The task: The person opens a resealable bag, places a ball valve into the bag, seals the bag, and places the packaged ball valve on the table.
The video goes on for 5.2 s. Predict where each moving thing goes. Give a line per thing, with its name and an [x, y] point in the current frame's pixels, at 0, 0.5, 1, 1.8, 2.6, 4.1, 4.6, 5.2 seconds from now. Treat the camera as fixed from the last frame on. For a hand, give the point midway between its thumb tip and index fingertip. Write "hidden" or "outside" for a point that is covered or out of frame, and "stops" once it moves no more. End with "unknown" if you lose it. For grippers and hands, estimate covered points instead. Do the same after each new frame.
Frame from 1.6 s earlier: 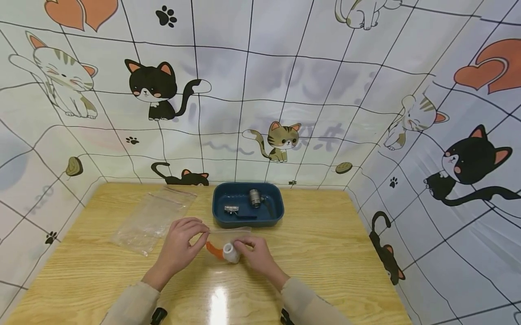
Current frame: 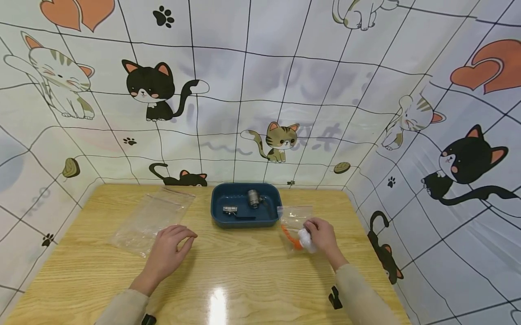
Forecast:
clear bag with white and orange valve: [297, 230] [308, 230] stops
clear resealable bag: [160, 218] [160, 218] [160, 218] [160, 218] [160, 218] [179, 238] [177, 247] [189, 244]
left hand: [198, 239] [192, 241] [189, 241] [181, 231] [185, 236] [182, 217] [179, 217] [193, 222]
right hand: [309, 224] [319, 225] [321, 225] [294, 201] [230, 234] [225, 243] [226, 243] [223, 231]

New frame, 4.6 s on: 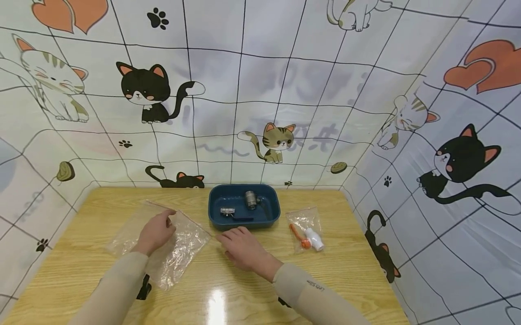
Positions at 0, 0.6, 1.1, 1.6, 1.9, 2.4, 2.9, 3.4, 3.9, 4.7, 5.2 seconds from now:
clear resealable bag: [174, 250] [186, 246] [209, 264] [217, 265] [217, 267] [216, 268] [212, 270] [208, 259] [205, 257] [206, 259] [210, 260]
left hand: [176, 219] [190, 225] [210, 231] [215, 230] [217, 232] [220, 233] [218, 229] [224, 230] [222, 233] [214, 241] [214, 242]
right hand: [224, 245] [221, 233] [224, 227] [225, 230] [224, 226] [224, 230] [226, 231] [223, 232] [219, 233] [222, 234] [224, 235]

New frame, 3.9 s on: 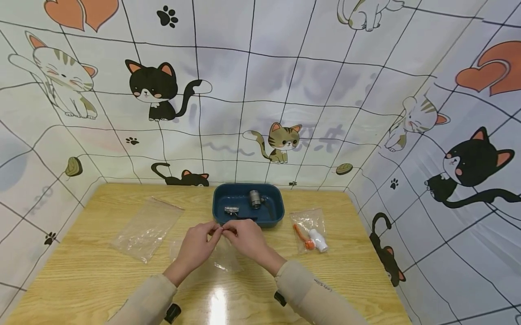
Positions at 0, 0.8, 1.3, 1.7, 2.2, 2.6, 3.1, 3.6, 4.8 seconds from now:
left hand: [226, 232] [219, 240] [218, 241] [222, 230] [223, 233] [222, 232] [219, 231] [216, 232] [223, 230]
right hand: [224, 232] [226, 233] [228, 234] [226, 236] [227, 233] [230, 235] [238, 236] [248, 239] [240, 243]

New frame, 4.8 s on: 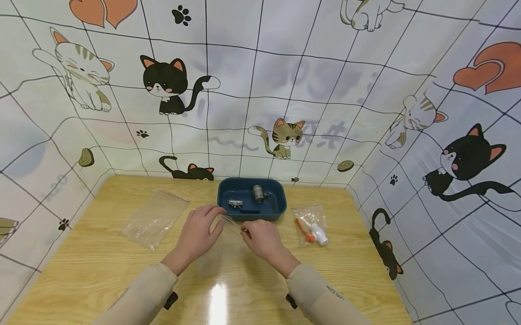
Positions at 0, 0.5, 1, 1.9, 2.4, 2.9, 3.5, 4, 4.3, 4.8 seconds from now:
left hand: [228, 220] [233, 235] [232, 240] [231, 236] [228, 233] stops
right hand: [244, 233] [243, 234] [245, 233] [243, 229] [250, 211] [246, 203] [239, 203] [235, 206] [237, 206] [236, 201]

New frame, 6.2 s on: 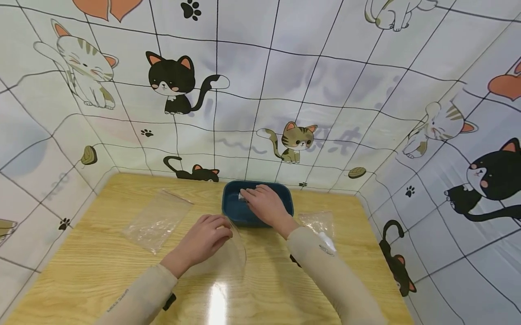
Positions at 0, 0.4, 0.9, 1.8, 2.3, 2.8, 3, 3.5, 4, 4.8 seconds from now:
clear resealable bag: [217, 254] [221, 248] [223, 249] [223, 251] [222, 252] [224, 256] [224, 255] [224, 255] [223, 254] [227, 250]
small metal ball valve with dark handle: [243, 197] [241, 208] [243, 224] [241, 235] [239, 232] [241, 226] [241, 229] [240, 234] [238, 239] [230, 253]
left hand: [234, 238] [237, 232] [239, 232] [238, 232] [237, 231] [239, 236] [239, 235] [240, 234] [242, 231] [240, 221]
right hand: [246, 198] [245, 211] [247, 226] [244, 235] [242, 233] [238, 229] [238, 234] [238, 240] [243, 246] [245, 234]

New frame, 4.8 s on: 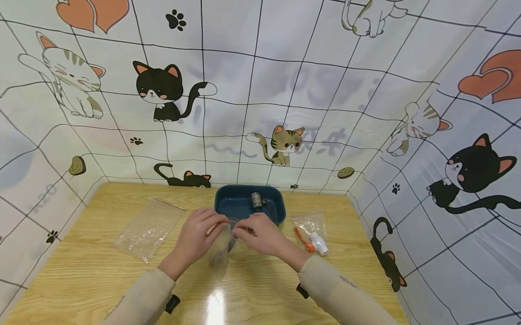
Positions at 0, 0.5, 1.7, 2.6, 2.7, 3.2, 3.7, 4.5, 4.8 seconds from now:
clear resealable bag: [219, 253] [223, 252] [231, 251] [233, 250] [233, 250] [234, 249] [228, 249] stops
small metal ball valve with dark handle: [221, 255] [220, 255] [230, 257] [232, 254] [233, 254] [233, 255] [222, 255] stops
left hand: [231, 224] [221, 229] [217, 229] [221, 228] stops
right hand: [236, 237] [240, 234] [251, 225] [241, 226] [235, 226] [227, 226] stops

